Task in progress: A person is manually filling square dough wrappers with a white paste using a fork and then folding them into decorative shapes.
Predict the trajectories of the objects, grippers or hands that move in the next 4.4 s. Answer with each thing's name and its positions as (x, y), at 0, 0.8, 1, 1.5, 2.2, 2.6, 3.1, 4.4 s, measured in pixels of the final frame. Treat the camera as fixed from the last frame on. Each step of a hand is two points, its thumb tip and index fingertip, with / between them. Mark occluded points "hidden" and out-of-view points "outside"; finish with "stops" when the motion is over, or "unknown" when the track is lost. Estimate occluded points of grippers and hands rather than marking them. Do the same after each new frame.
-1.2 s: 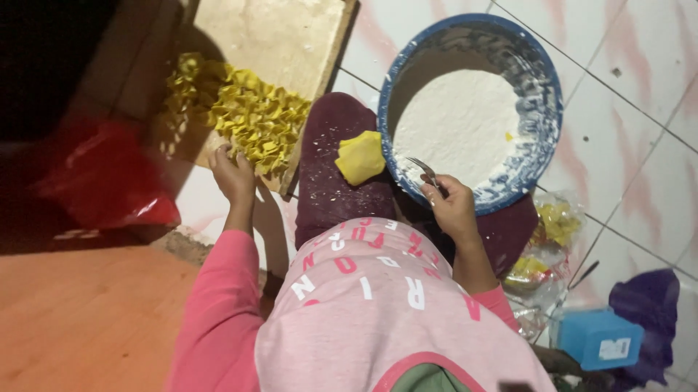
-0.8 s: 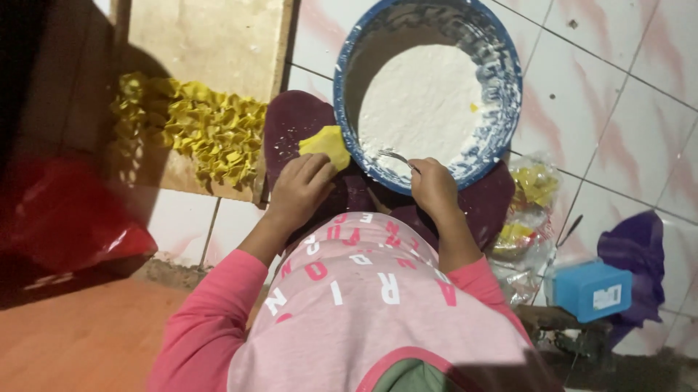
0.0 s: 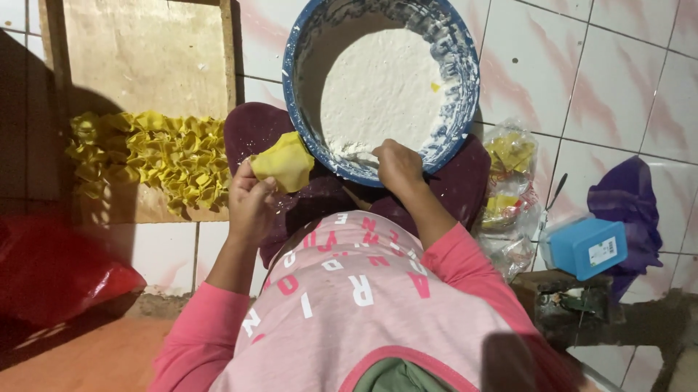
metal fork: (363, 152) (360, 154) (358, 158) (349, 147) (339, 154) (359, 168) (348, 175) (335, 185)
yellow square dough wrapper: (281, 164) (291, 164) (289, 164) (296, 152) (314, 145) (326, 156) (334, 180) (328, 180)
left hand: (274, 179)/(268, 166) (284, 171)/(280, 155) (280, 174)/(279, 161) (276, 148)/(286, 153) (289, 138)/(303, 133) (301, 145)/(320, 138) (328, 166)/(342, 166) (328, 184)/(332, 173)
right hand: (379, 155)/(379, 159) (376, 162)/(372, 165) (373, 160)/(369, 163) (365, 156)/(360, 148) (362, 166)/(357, 158) (355, 164)/(349, 153) (338, 179)/(334, 161) (338, 186)/(330, 176)

